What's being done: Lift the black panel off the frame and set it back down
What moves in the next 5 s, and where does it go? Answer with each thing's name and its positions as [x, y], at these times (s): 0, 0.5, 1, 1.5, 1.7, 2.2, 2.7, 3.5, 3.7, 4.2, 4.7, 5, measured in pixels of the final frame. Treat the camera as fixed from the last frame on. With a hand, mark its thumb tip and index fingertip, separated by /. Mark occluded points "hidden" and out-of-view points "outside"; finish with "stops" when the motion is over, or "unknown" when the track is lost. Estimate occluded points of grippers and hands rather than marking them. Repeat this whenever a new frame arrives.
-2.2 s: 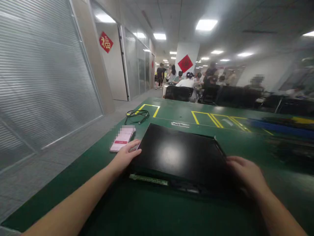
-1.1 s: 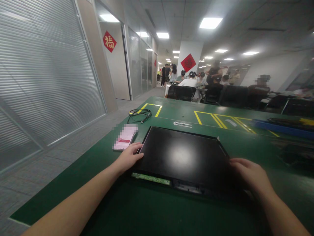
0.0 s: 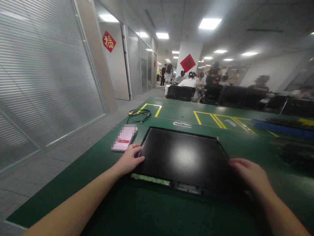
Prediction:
left hand: [145, 157]/[144, 150] [145, 157]/[145, 150] [142, 172]/[149, 153] [142, 173]/[153, 159] [142, 172]/[152, 160] [141, 173]/[151, 162] [141, 172]/[150, 164] [139, 154]/[147, 145] [136, 155]/[145, 146] [137, 155]/[145, 149] stops

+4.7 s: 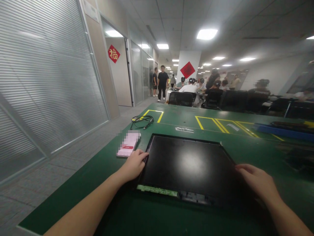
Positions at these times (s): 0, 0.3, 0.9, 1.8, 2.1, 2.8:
left hand: [142, 161]/[149, 156] [143, 162]/[150, 154] [145, 156]/[150, 146] [152, 161]/[152, 149] [152, 160]/[153, 146] [153, 158]/[154, 145]

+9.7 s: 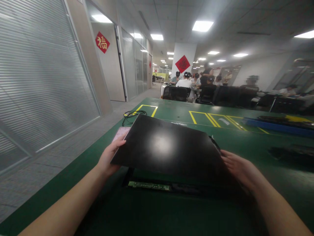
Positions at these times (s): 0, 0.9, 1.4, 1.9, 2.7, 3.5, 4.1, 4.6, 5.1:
black flat panel: [172, 148] [179, 154] [181, 155] [181, 156] [180, 155] [180, 155] [180, 155] [180, 158] [180, 159]
left hand: [129, 140]/[136, 129] [141, 149]/[144, 137] [143, 151]/[146, 137] [143, 151]/[145, 138] [143, 152]/[145, 139] [144, 151]/[147, 141] [143, 150]/[147, 139] [141, 155]/[143, 146] [142, 157]/[143, 149]
right hand: [225, 158]/[219, 152] [229, 157]/[227, 153] [229, 157]/[228, 155] [227, 157]/[226, 157] [226, 159]/[224, 158] stops

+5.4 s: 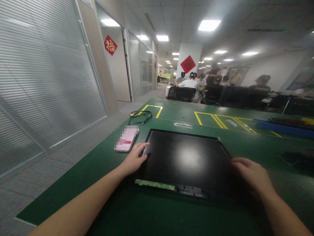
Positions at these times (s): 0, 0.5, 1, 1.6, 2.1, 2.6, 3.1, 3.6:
left hand: [147, 156]/[150, 146] [146, 177]/[155, 158] [146, 178]/[158, 164] [149, 160]/[151, 149] [144, 155]/[149, 147] [148, 152]/[149, 140] [147, 150]/[146, 142] [153, 158]/[153, 144]

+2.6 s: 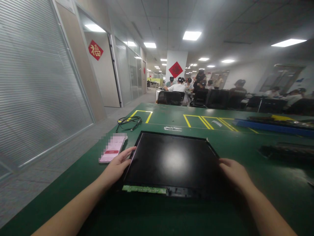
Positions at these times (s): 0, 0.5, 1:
left hand: [136, 160]/[138, 148] [136, 159]/[135, 149] [141, 167]/[142, 151]

